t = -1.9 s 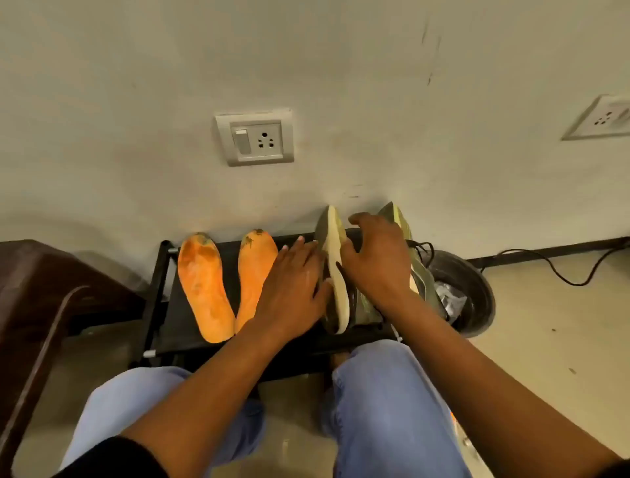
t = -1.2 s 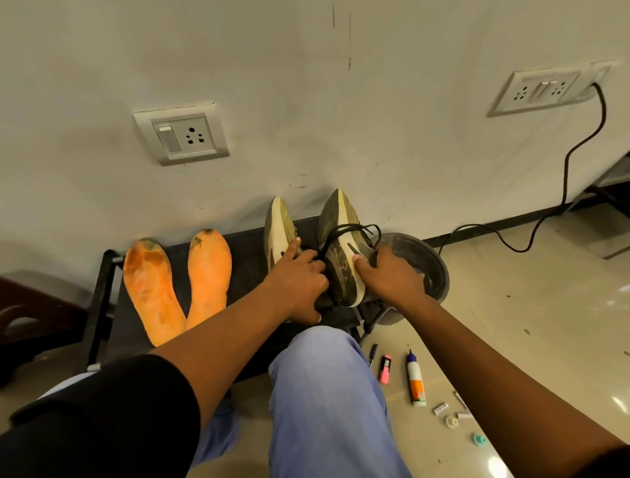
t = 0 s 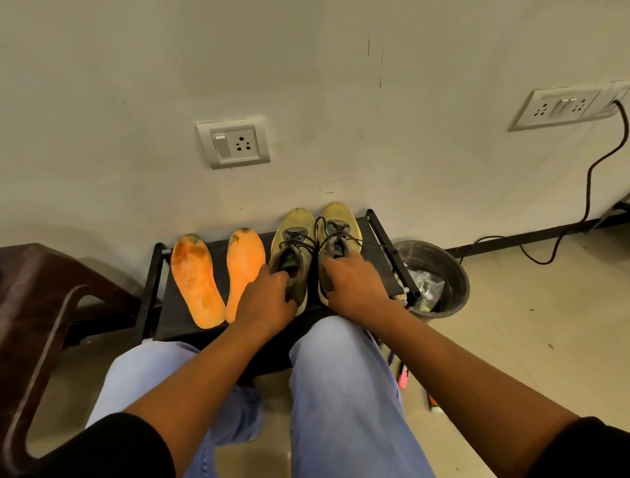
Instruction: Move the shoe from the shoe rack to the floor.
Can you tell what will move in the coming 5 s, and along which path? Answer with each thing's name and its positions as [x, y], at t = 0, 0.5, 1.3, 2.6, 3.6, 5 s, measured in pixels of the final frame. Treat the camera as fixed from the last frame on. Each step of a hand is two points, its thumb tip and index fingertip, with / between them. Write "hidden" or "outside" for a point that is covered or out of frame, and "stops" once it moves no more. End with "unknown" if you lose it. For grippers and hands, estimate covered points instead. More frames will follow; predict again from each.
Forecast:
olive green sneaker: [292, 256] [295, 256] [383, 252] [534, 477] outside outside
olive green sneaker: [339, 248] [338, 249] [450, 254] outside outside outside
left hand: [293, 301]/[288, 288] [300, 291]/[293, 288] [381, 281]/[371, 271] outside outside [472, 334]/[468, 321]
right hand: [332, 289]/[329, 275] [332, 289]/[330, 283] [410, 279]/[417, 275] outside outside [505, 322]/[502, 325]

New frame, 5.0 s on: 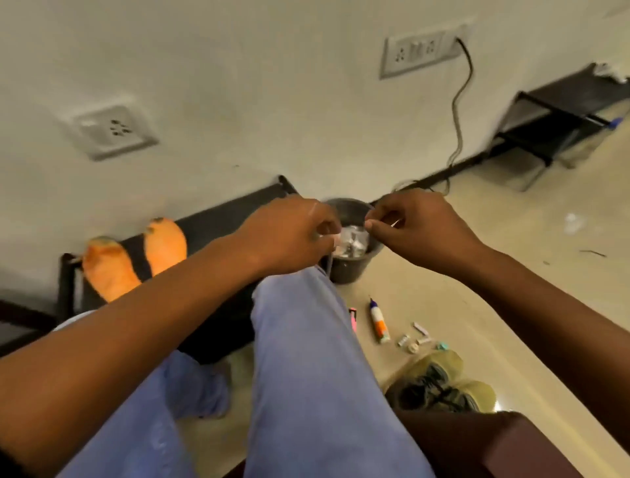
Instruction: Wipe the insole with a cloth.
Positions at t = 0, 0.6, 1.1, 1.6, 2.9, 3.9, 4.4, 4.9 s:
small pale yellow cloth: hidden outside outside outside outside outside outside [159, 228]
left hand: [340, 238]/[344, 233] [69, 288]/[79, 286] outside outside outside outside outside [112, 225]/[125, 216]
right hand: [368, 223]/[369, 228] [88, 261]/[96, 261] outside outside outside outside outside [180, 225]/[167, 224]

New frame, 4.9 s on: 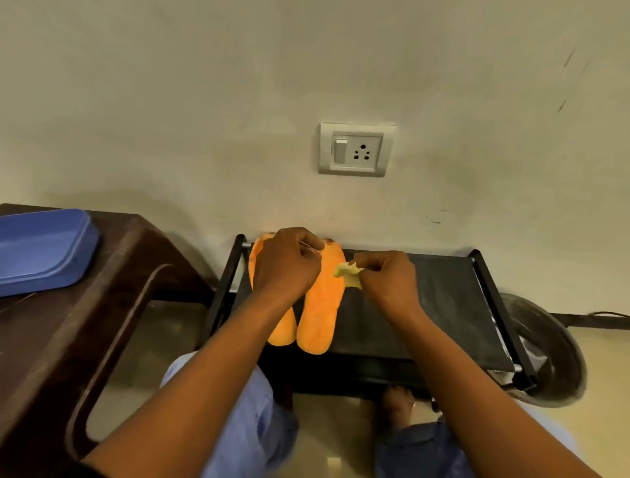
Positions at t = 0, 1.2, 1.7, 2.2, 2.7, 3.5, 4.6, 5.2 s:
small pale yellow cloth: [348, 273] [361, 249] [375, 231] [364, 234] [366, 253] [370, 271] [373, 267] [373, 266]
orange insole: [322, 298] [326, 298] [344, 279] [347, 277] [339, 293] [353, 293] stops
left hand: [312, 254]/[327, 249] [330, 268]/[316, 262] [344, 232]/[351, 245] [343, 225]/[352, 239] [346, 261]/[348, 256] [365, 311]/[350, 279] [361, 314]/[351, 275] [359, 315]/[350, 275]
right hand: [365, 275]/[352, 266] [363, 253]/[361, 246] [373, 232]/[373, 225] [362, 239]/[362, 233] [363, 259]/[358, 257] [362, 270]/[368, 275] [379, 273]/[377, 271] [377, 273]/[376, 273]

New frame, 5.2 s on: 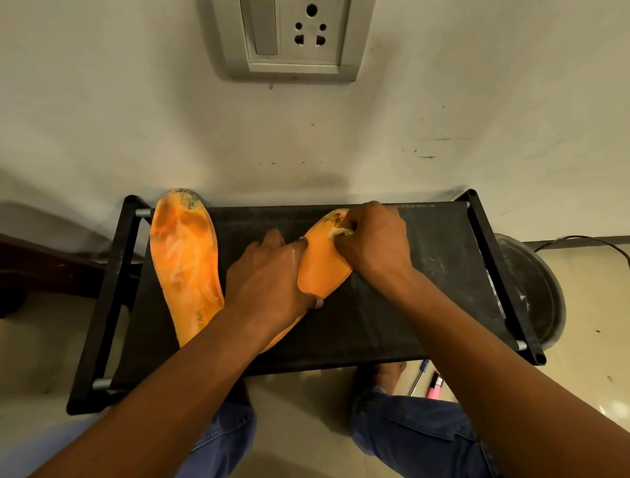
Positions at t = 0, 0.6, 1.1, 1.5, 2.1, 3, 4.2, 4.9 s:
small pale yellow cloth: [342, 233] [320, 238] [311, 238] [317, 236] [350, 237] [349, 245] [362, 248] [330, 263]
left hand: [326, 305]/[309, 245] [323, 311]/[310, 259] [324, 311]/[294, 245] [324, 311]/[296, 249] [326, 307]/[318, 232] [327, 309]/[318, 233] [326, 308]/[320, 238] [323, 315]/[320, 243]
right hand: [346, 238]/[346, 238] [318, 242]/[321, 246] [308, 238]/[306, 241] [316, 237]/[313, 237] [351, 236]/[356, 228] [346, 246]/[354, 231] [362, 253]/[365, 249] [332, 263]/[334, 261]

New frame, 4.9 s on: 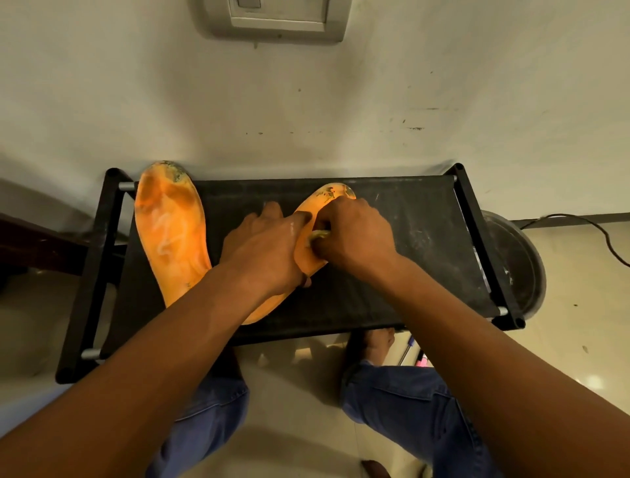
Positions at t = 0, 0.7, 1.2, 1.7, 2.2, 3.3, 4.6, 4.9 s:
small pale yellow cloth: [319, 236] [307, 242] [303, 241] [306, 224] [300, 228] [266, 275] [284, 251] [285, 246]
orange insole: [303, 254] [290, 257] [286, 257] [287, 257] [286, 257] [295, 235] [281, 261] [280, 260]
left hand: [312, 286]/[309, 216] [267, 304]/[293, 227] [266, 305]/[288, 218] [266, 305]/[288, 216] [267, 304]/[287, 216] [231, 291]/[278, 237] [230, 289]/[281, 230] [228, 289]/[282, 225]
right hand: [321, 236]/[323, 234] [305, 239]/[305, 231] [298, 239]/[305, 235] [302, 222]/[306, 221] [297, 225]/[300, 222] [256, 275]/[260, 266] [279, 245]/[279, 240] [278, 239]/[283, 232]

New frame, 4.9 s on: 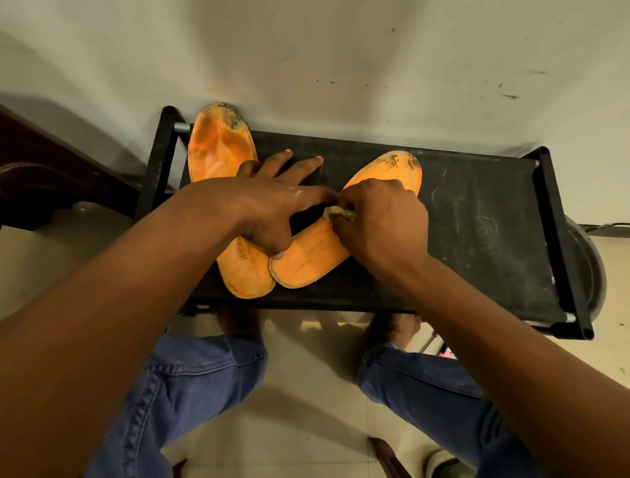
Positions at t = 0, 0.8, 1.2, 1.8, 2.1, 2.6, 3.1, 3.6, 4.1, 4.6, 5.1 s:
small pale yellow cloth: [339, 212] [361, 198] [355, 207] [358, 224] [357, 235] [390, 229] [366, 231] [347, 244] [349, 241] [327, 234] [322, 229]
orange insole: [331, 227] [340, 222] [339, 223] [339, 222] [340, 221] [345, 220] [343, 220] [337, 223] [338, 222] [325, 225] [321, 232]
left hand: [274, 249]/[337, 190] [276, 242]/[343, 186] [276, 244]/[343, 187] [291, 244]/[345, 193] [300, 249]/[346, 193] [302, 251]/[348, 192] [291, 236]/[351, 192] [280, 235]/[345, 191] [279, 247]/[343, 192] [281, 251]/[335, 192] [284, 231]/[337, 197]
right hand: [333, 203]/[337, 197] [356, 195]/[361, 198] [351, 207]/[355, 202] [357, 216]/[367, 202] [353, 230]/[366, 210] [386, 220]/[400, 198] [357, 230]/[370, 211] [340, 239]/[351, 215] [345, 232]/[352, 209] [327, 227]/[328, 207] [322, 220]/[328, 210]

